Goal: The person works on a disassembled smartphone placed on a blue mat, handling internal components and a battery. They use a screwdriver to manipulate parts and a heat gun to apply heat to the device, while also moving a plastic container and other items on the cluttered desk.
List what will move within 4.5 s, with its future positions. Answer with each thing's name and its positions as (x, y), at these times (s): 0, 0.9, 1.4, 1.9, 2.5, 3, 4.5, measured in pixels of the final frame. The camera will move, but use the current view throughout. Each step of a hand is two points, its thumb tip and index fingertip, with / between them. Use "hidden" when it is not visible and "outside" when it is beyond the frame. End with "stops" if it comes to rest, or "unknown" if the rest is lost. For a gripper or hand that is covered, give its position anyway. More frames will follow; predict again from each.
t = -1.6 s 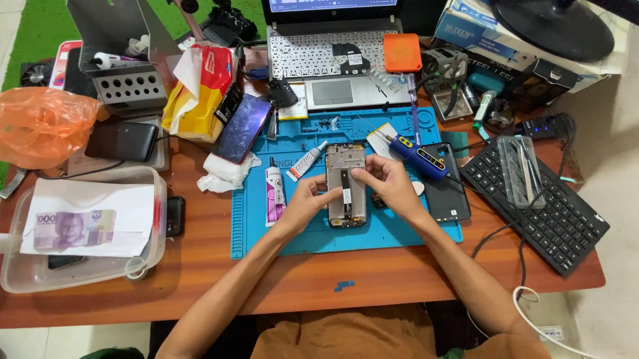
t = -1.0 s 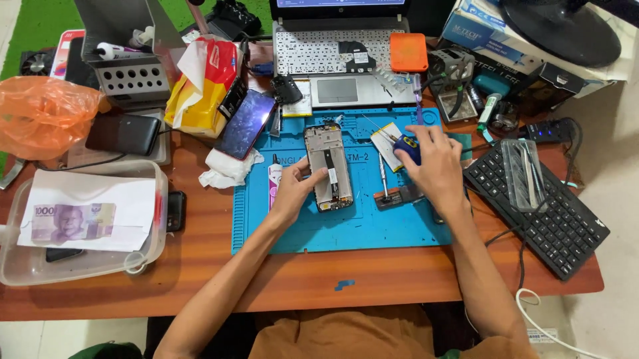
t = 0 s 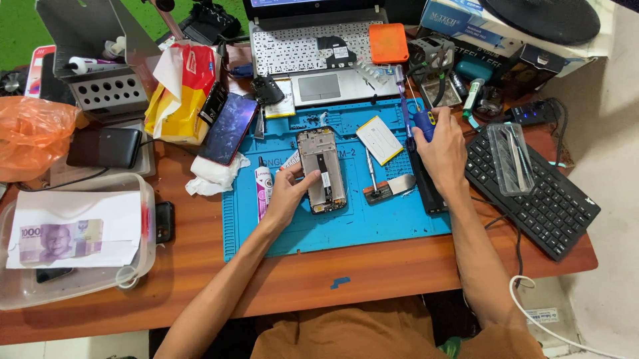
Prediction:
blue soldering iron: (424, 125) (432, 140) stops
white phone battery with yellow edges: (379, 141) (377, 139) (387, 144) (378, 151) (373, 150) (376, 148) (374, 153)
right hand: (416, 130)/(433, 113) (366, 147)/(383, 113) (398, 121)/(386, 121) (384, 126)/(373, 132) (379, 136)/(371, 127) (363, 152)/(376, 131) (363, 148)/(370, 132)

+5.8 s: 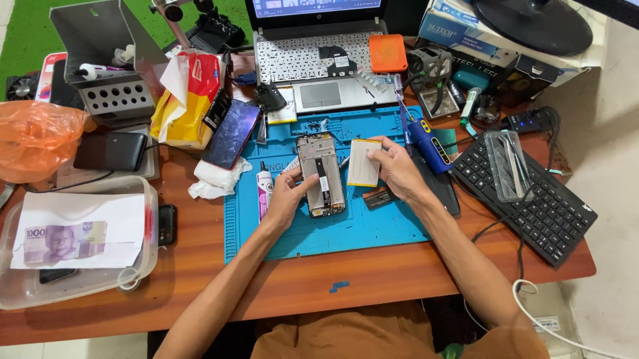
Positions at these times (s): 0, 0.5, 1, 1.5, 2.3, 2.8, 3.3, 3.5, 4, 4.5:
white phone battery with yellow edges: (364, 163) (367, 165) (367, 164) (359, 163) (364, 148) stops
right hand: (365, 155)/(364, 142) (367, 157)/(365, 145) (367, 156)/(366, 144) (362, 158)/(359, 141) (373, 145)/(367, 135) (374, 167)/(372, 132) (374, 161)/(368, 132) (374, 165)/(369, 132) (371, 149)/(365, 136) (368, 148)/(369, 137)

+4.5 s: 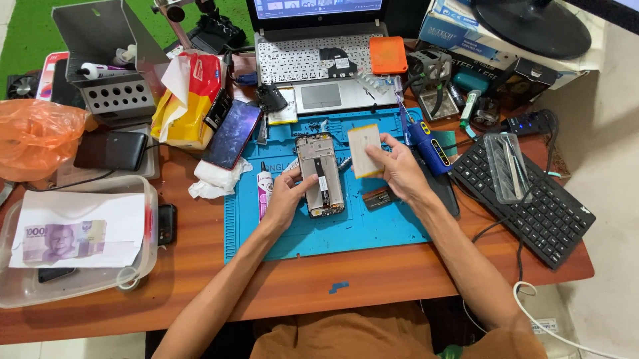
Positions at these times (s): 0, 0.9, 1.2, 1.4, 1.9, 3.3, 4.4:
disassembled smartphone frame: (319, 176) (320, 175) (320, 175) (319, 175) (319, 175) (320, 171) (332, 183)
white phone battery with yellow edges: (365, 151) (366, 151) (374, 162) (373, 162) (370, 155) (377, 156) (333, 192)
left hand: (322, 175)/(320, 162) (321, 174)/(320, 161) (320, 175)/(319, 161) (321, 174)/(320, 160) (321, 174)/(320, 160) (318, 172)/(317, 156) (337, 195)/(336, 167)
right hand: (369, 149)/(370, 138) (353, 165)/(368, 140) (364, 149)/(372, 149) (360, 155)/(373, 151) (373, 144)/(369, 142) (386, 141)/(361, 135) (341, 177)/(345, 165)

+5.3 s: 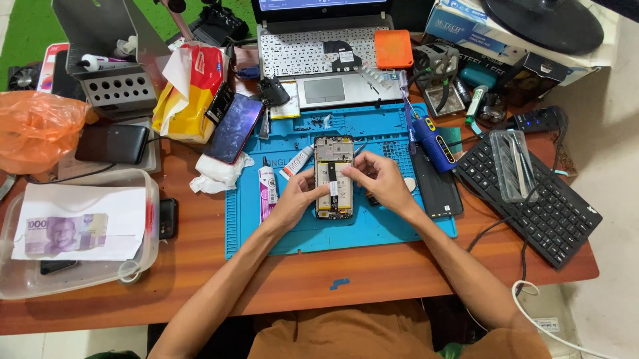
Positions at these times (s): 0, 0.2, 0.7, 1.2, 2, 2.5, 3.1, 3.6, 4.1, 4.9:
disassembled smartphone frame: (333, 178) (333, 180) (331, 179) (331, 180) (242, 134) (244, 133) (284, 149) (307, 162) stops
white phone battery with yellow edges: (334, 186) (334, 188) (332, 186) (332, 188) (248, 140) (249, 139) (288, 158) (309, 170) stops
phone motherboard: hidden hidden hidden hidden hidden hidden (327, 156) (335, 152) (337, 152) (353, 148)
black plastic motherboard cover: (275, 92) (275, 92) (275, 92) (275, 92) (262, 87) (270, 89) (321, 144) (352, 142) (358, 155) (358, 155)
left hand: (337, 186)/(337, 165) (335, 181)/(337, 164) (332, 179)/(333, 165) (333, 181)/(332, 167) (243, 132)/(242, 120) (243, 132)/(242, 120) (286, 150)/(285, 140) (306, 163)/(305, 147) (310, 165)/(310, 149) (310, 166)/(310, 151)
right hand: (346, 170)/(352, 173) (344, 170)/(351, 175) (382, 138)/(384, 140) (361, 152)/(359, 152) (262, 115)/(253, 71) (271, 111)/(275, 82) (331, 164)/(329, 137) (357, 157)/(360, 129) (338, 158)/(337, 137) (357, 140)/(354, 128)

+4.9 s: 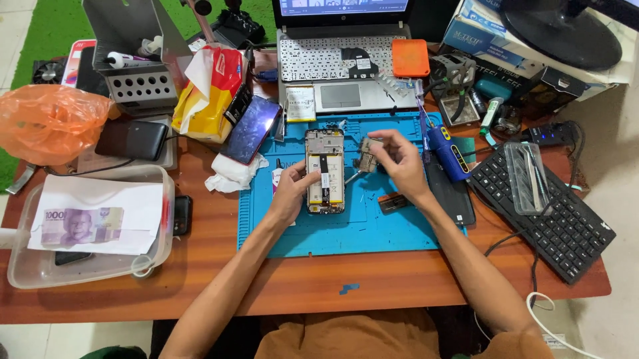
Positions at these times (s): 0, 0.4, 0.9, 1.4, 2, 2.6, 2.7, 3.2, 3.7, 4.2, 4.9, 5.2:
disassembled smartphone frame: (324, 172) (330, 180) (331, 180) (330, 179) (330, 180) (337, 184) (337, 184) (339, 187) (341, 191) stops
white phone battery with yellow edges: (326, 179) (330, 188) (330, 188) (330, 187) (330, 188) (337, 193) (337, 193) (337, 196) (340, 200) stops
phone motherboard: (368, 155) (365, 146) (361, 150) (365, 159) (374, 143) (387, 138) (384, 139) (362, 150) (349, 160) (349, 164) stops
left hand: (326, 171)/(325, 156) (331, 175)/(333, 163) (332, 175)/(334, 164) (332, 173)/(333, 161) (332, 174)/(333, 162) (339, 181)/(337, 160) (339, 182)/(336, 158) (343, 184)/(339, 158) (347, 187)/(345, 162) (348, 189)/(348, 163) (336, 173)/(344, 165) (331, 165)/(345, 178)
right hand: (372, 147)/(370, 135) (378, 148)/(379, 127) (374, 153)/(376, 137) (372, 161)/(375, 155) (379, 150)/(389, 148) (385, 143)/(394, 119) (382, 146)/(393, 119) (372, 155)/(379, 130) (363, 162)/(362, 149) (365, 161)/(360, 151) (362, 162)/(358, 153) (369, 158)/(364, 150)

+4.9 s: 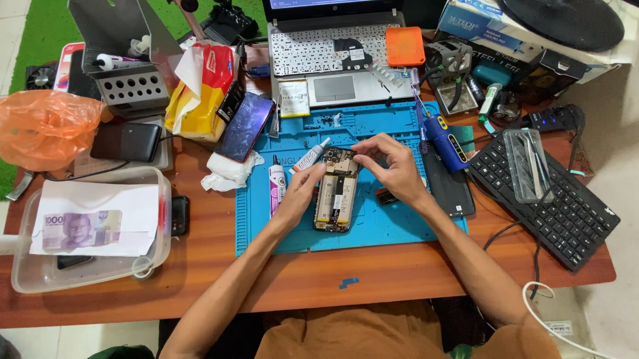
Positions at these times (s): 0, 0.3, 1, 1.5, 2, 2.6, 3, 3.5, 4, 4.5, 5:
disassembled smartphone frame: (336, 189) (335, 188) (335, 185) (339, 187) (339, 186) (338, 188) (338, 189) (340, 193) (337, 189) (345, 172) (326, 149)
white phone battery with yellow edges: (335, 199) (334, 197) (336, 194) (339, 196) (339, 196) (338, 198) (338, 199) (340, 204) (337, 199) (342, 182) (317, 152)
phone motherboard: (340, 162) (338, 160) (336, 156) (340, 158) (340, 159) (338, 159) (338, 161) (340, 165) (337, 159) (353, 143) (357, 137)
left hand: (330, 168)/(339, 159) (324, 160)/(340, 172) (320, 161)/(336, 162) (326, 162)/(344, 172) (328, 161)/(340, 187) (328, 160)/(337, 185) (325, 164)/(326, 190) (330, 164)/(338, 188) (332, 162)/(335, 184) (338, 175)/(344, 165) (309, 160)/(306, 151)
right hand: (357, 156)/(352, 146) (363, 151)/(357, 143) (354, 158)/(352, 143) (357, 157)/(359, 146) (356, 154)/(358, 145) (353, 156)/(355, 146) (359, 151)/(359, 140) (350, 159)/(349, 165) (339, 172)/(331, 159) (350, 156)/(350, 144) (365, 148)/(356, 143)

